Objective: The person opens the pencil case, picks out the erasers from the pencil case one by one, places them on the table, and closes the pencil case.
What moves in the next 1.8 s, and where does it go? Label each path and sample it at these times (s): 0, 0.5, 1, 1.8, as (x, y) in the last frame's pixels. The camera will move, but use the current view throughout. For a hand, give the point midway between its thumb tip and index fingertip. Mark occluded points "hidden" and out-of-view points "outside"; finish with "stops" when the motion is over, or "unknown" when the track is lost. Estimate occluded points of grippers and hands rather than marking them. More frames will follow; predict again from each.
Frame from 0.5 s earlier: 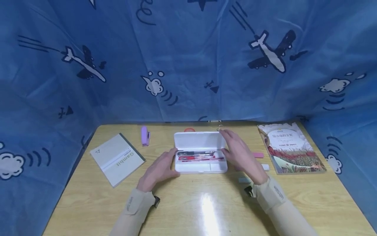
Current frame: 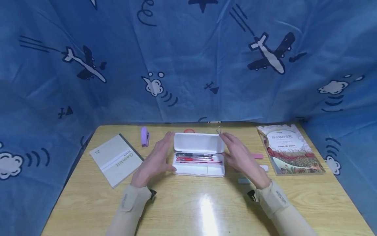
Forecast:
left hand: (175, 150) (179, 154) (182, 153) (183, 161)
right hand: (220, 142) (220, 144) (224, 149) (221, 162)

